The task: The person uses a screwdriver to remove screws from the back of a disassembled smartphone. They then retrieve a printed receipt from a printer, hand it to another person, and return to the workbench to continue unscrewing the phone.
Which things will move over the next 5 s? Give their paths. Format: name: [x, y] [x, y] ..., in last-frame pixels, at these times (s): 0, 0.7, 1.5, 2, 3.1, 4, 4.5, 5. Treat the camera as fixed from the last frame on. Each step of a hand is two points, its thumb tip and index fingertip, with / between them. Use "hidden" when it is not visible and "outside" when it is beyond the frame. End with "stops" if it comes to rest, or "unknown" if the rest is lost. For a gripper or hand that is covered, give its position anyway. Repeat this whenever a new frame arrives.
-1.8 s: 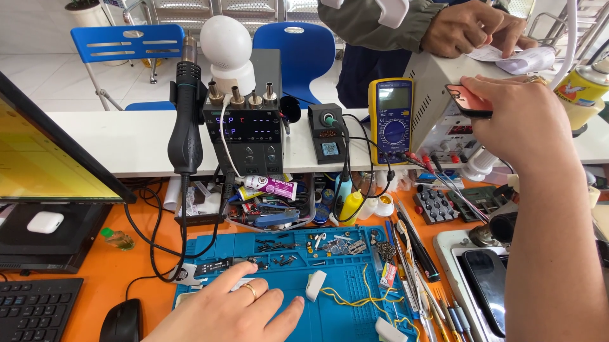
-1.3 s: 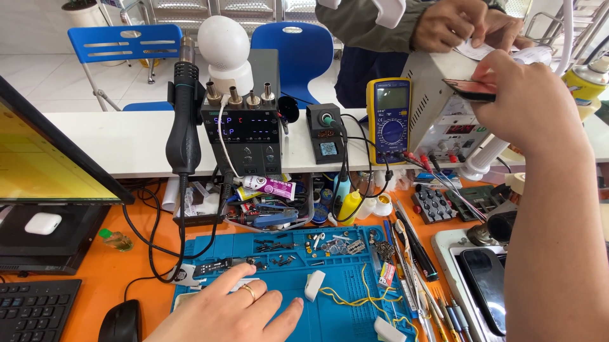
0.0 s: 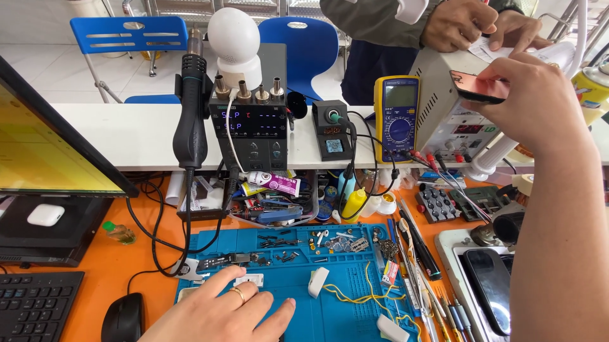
phone back cover with copper-pink lining: [480, 87] [481, 88] [479, 83] [470, 62] [474, 73] stops
white printed paper receipt: [521, 52] [521, 52] [521, 52] [521, 52] [478, 12] [442, 90] [393, 178] [429, 130]
left hand: [279, 330]/[289, 304] [281, 328]/[288, 303] [284, 326]/[284, 302] [280, 326]/[291, 300] [348, 193]/[351, 177] [376, 141]/[375, 147] [371, 148]/[365, 161] [397, 122]/[412, 111]
right hand: [468, 104]/[481, 86] [469, 103]/[482, 86] [464, 91]/[483, 85] [465, 64]/[471, 52] outside outside unknown

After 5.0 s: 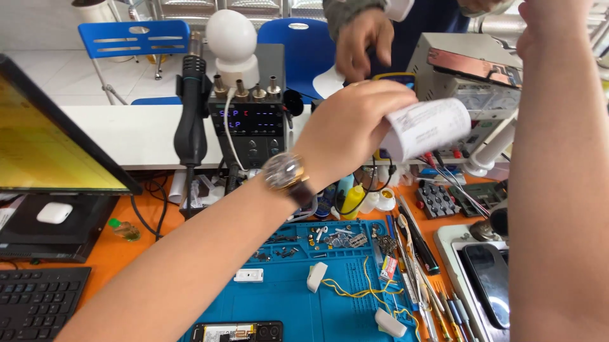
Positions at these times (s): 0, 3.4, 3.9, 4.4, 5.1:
white printed paper receipt: [426, 127] [44, 312] outside stops
white earbuds case: [54, 213] hidden [62, 215] [54, 219] [13, 222]
left hand: [399, 121]/[413, 110] outside/[3, 334] [90, 218]/[60, 207] [38, 220]/[51, 211] outside
right hand: outside [335, 335]/[332, 324] unknown

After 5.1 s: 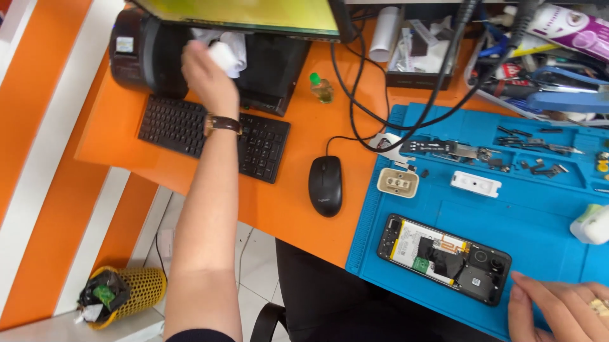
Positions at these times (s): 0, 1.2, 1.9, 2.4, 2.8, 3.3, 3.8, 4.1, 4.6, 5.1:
yellow-handled precision screwdriver: hidden hidden hidden hidden hidden [590, 312] [564, 330] [551, 334] [523, 322] [526, 302]
left hand: [194, 49]/[208, 48] [384, 266]/[384, 244] [393, 241]/[398, 226] [391, 239]/[396, 224] [392, 240]/[396, 226] [388, 238]/[394, 226] [389, 238]/[396, 226] [388, 240]/[396, 228] [383, 241]/[391, 231] [379, 244]/[387, 234]

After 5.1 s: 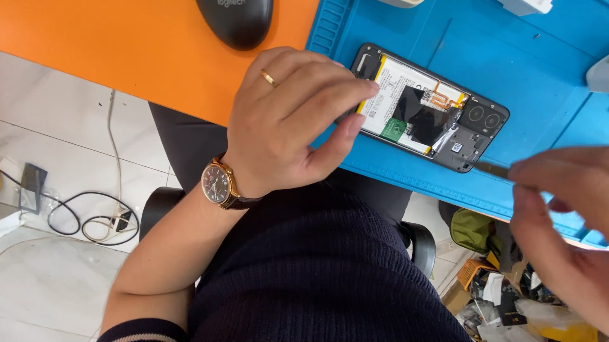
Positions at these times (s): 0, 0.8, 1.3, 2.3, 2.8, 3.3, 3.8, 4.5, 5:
yellow-handled precision screwdriver: [514, 175] [386, 118] [391, 117] [415, 121] [366, 121] [382, 122] [409, 113] [400, 109] [409, 102]
left hand: [358, 109]/[372, 90] [285, 90]/[270, 99] [300, 50]/[279, 57] [296, 40]/[282, 58] [266, 66]/[268, 71] [326, 96]/[314, 112] [331, 109]/[315, 110] [313, 74]/[309, 110] [324, 81]/[321, 108]
right hand: [525, 200]/[510, 168] [399, 127]/[387, 109] [400, 137]/[390, 107] [410, 125]/[410, 107] [367, 132]/[358, 99] [390, 140]/[360, 99] [412, 137]/[407, 108] [400, 128]/[392, 100] [377, 132]/[392, 90]

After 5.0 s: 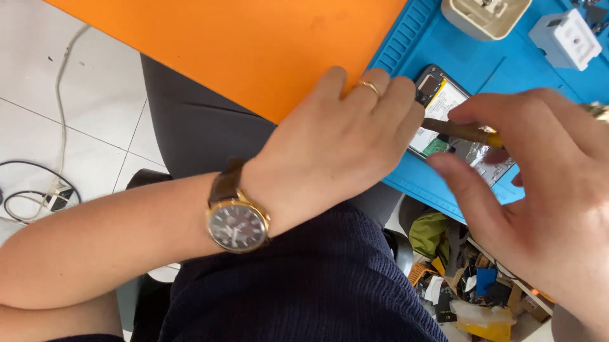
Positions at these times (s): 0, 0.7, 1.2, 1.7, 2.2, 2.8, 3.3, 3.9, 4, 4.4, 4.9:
yellow-handled precision screwdriver: [476, 135] [445, 133] [478, 126] [429, 116] [448, 125] [449, 133] [489, 109] [479, 106] [490, 109] [450, 125] [526, 76]
left hand: [393, 98]/[380, 124] [398, 112]/[379, 108] [393, 92]/[348, 105] [395, 92]/[371, 93] [395, 98]/[368, 109] [396, 111]/[367, 115] [393, 103]/[367, 106] [391, 99]/[368, 104] [392, 100]/[369, 104] [395, 102]/[367, 108] [391, 97]/[366, 102]
right hand: [437, 157]/[458, 120] [457, 150]/[447, 133] [457, 126]/[455, 122] [440, 111]/[466, 127] [460, 132]/[435, 101] [449, 152]/[441, 127] [467, 115]/[466, 105] [466, 125]/[452, 89] [445, 133]/[456, 88] [465, 155]/[453, 117] [507, 84]/[514, 77]

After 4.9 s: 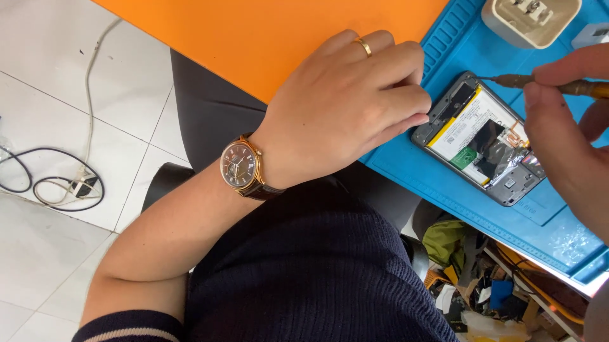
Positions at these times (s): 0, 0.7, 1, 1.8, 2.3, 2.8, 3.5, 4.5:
yellow-handled precision screwdriver: [563, 86] [575, 82] [561, 98] [535, 125] [508, 116] [541, 131] [529, 144] [528, 138]
left hand: [425, 105]/[399, 109] [425, 109]/[397, 114] [420, 109]/[393, 112] [423, 111]/[394, 115] [424, 111]/[394, 112] [422, 113]/[395, 112] [422, 114]/[393, 115] [420, 111]/[392, 119]
right hand: [543, 94]/[550, 86] [524, 95]/[528, 37] [520, 114]/[531, 89] [504, 132]/[507, 116] [499, 121]/[522, 49] [501, 140]/[505, 125] [487, 151]/[492, 134] [492, 140]/[494, 133]

